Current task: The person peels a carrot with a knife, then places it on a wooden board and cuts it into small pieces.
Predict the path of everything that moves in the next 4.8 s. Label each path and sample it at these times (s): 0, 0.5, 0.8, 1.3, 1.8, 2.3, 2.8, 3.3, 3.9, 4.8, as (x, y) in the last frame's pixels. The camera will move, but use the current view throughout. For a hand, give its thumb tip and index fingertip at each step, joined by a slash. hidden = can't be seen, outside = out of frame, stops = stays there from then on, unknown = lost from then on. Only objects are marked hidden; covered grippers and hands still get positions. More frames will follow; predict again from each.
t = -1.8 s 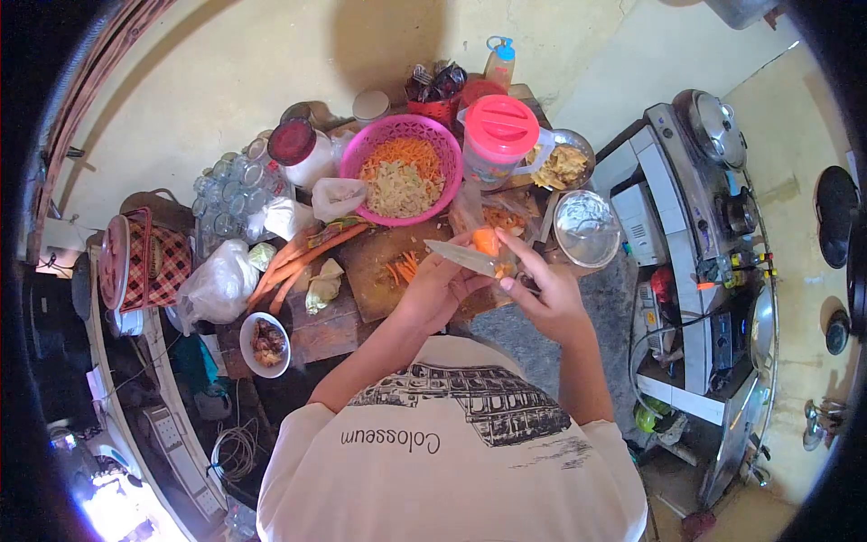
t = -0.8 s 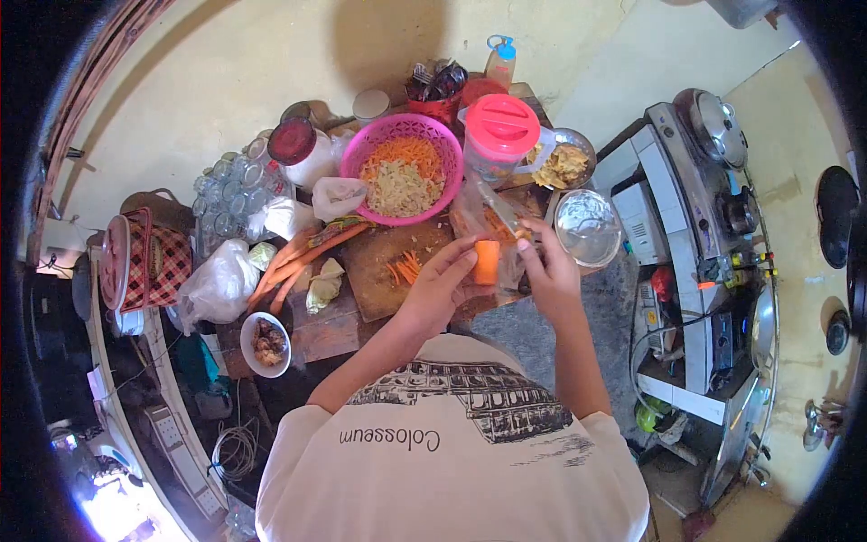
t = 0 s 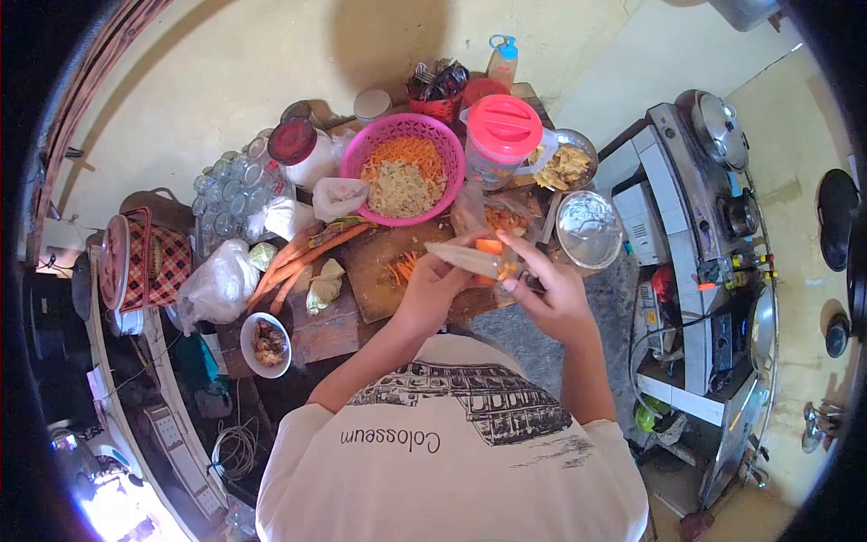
kitchen knife with dark handle: (480, 263) (495, 227) (491, 245) (465, 277) (471, 266) (479, 264) (473, 257) (513, 215) (528, 211) (471, 274)
right hand: (506, 283)/(508, 237) (516, 255)/(522, 231) (514, 269)/(517, 231) (499, 298)/(503, 239) (497, 292)/(502, 247) (508, 288)/(515, 234) (502, 281)/(507, 239) (522, 243)/(530, 221) (539, 239)/(551, 216) (501, 296)/(510, 241)

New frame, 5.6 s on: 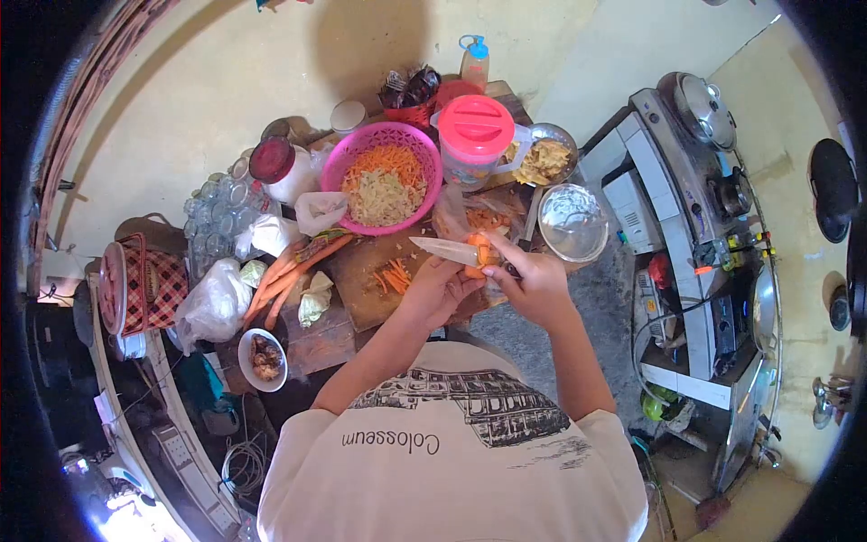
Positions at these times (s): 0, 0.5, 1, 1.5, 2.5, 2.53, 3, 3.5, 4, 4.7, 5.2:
short orange carrot piece: (477, 255) (498, 249) (494, 230) (508, 234) (488, 252) (487, 253) (476, 258) (471, 255) (469, 264) (467, 252) (466, 245)
kitchen knife with dark handle: (465, 253) (494, 218) (498, 245) (508, 250) (478, 247) (477, 247) (464, 254) (461, 258) (458, 253) (491, 212) (451, 267)
left hand: (459, 254)/(472, 239) (484, 243)/(491, 234) (478, 229)/(481, 219) (494, 226)/(504, 218) (468, 248)/(480, 235) (467, 246)/(479, 235) (456, 253)/(470, 241) (450, 247)/(464, 236) (453, 254)/(464, 241) (450, 246)/(465, 235) (445, 238)/(469, 230)
right hand: (487, 273)/(489, 231) (515, 238)/(514, 224) (520, 254)/(514, 216) (531, 260)/(524, 221) (501, 263)/(506, 217) (500, 265)/(505, 219) (486, 275)/(490, 237) (483, 272)/(486, 231) (480, 274)/(484, 242) (514, 239)/(516, 226) (481, 287)/(486, 234)

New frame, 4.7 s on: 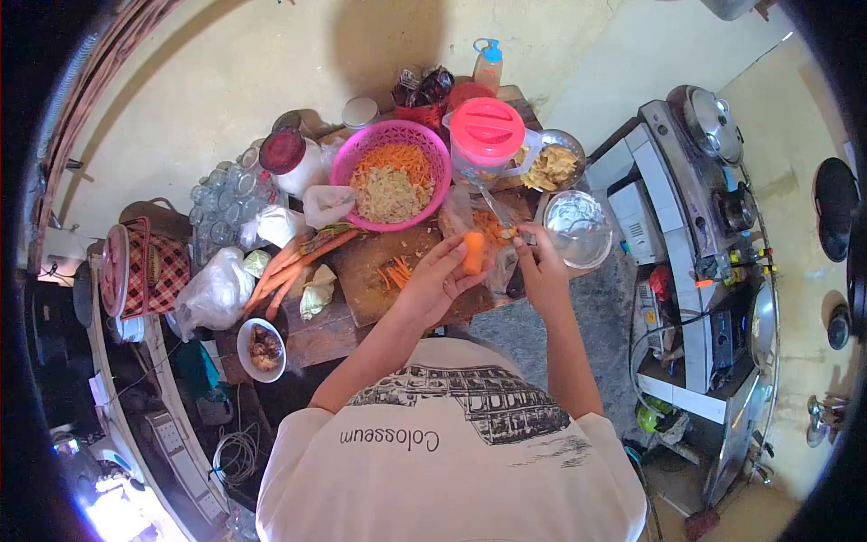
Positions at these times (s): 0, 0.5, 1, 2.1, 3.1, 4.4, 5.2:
short orange carrot piece: (473, 252) (472, 244) (469, 249) (479, 270) (484, 255) (479, 260) (481, 272)
kitchen knife with dark handle: (499, 214) (458, 265) (455, 266) (463, 259) (465, 268) (481, 235) (469, 247)
left hand: (457, 245)/(472, 235) (452, 236)/(476, 230) (450, 242)/(472, 236) (460, 263)/(479, 248) (463, 253)/(480, 239) (461, 248)/(478, 238) (464, 258)/(479, 247)
right hand: (520, 241)/(523, 229) (486, 287)/(494, 235) (484, 288)/(487, 246) (491, 280)/(494, 245) (495, 289)/(501, 233) (500, 262)/(509, 224) (495, 269)/(499, 240)

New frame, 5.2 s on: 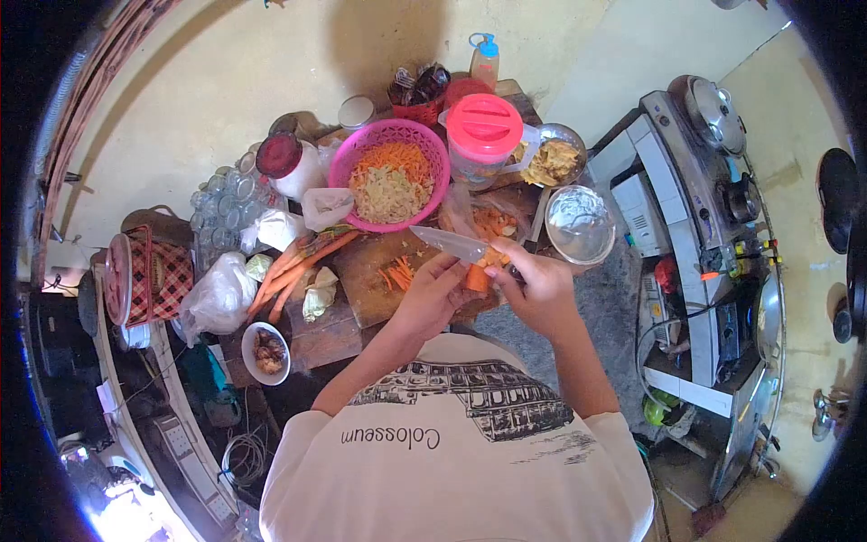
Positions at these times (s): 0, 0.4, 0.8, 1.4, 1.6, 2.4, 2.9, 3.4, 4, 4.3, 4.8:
short orange carrot piece: (480, 274) (473, 258) (478, 271) (481, 254) (482, 256) (483, 266) (479, 269) (475, 255) (481, 254) (479, 256) (478, 266)
kitchen knife with dark handle: (466, 249) (472, 258) (466, 266) (462, 274) (463, 274) (469, 264) (467, 253) (502, 212) (462, 275) (461, 270) (463, 264)
left hand: (462, 260)/(477, 248) (456, 252)/(474, 238) (461, 261)/(481, 246) (458, 247)/(479, 237) (459, 249)/(480, 240) (467, 259)/(478, 243) (465, 256)/(477, 245) (460, 247)/(469, 232) (459, 254)/(477, 233) (455, 258)/(469, 235) (459, 266)/(472, 242)
right hand: (493, 271)/(496, 241) (500, 280)/(502, 232) (495, 288)/(498, 245) (493, 293)/(500, 234) (493, 295)/(499, 239) (502, 285)/(501, 248) (492, 275)/(494, 244) (519, 241)/(522, 222) (495, 295)/(500, 237) (493, 293)/(501, 238) (492, 287)/(498, 243)

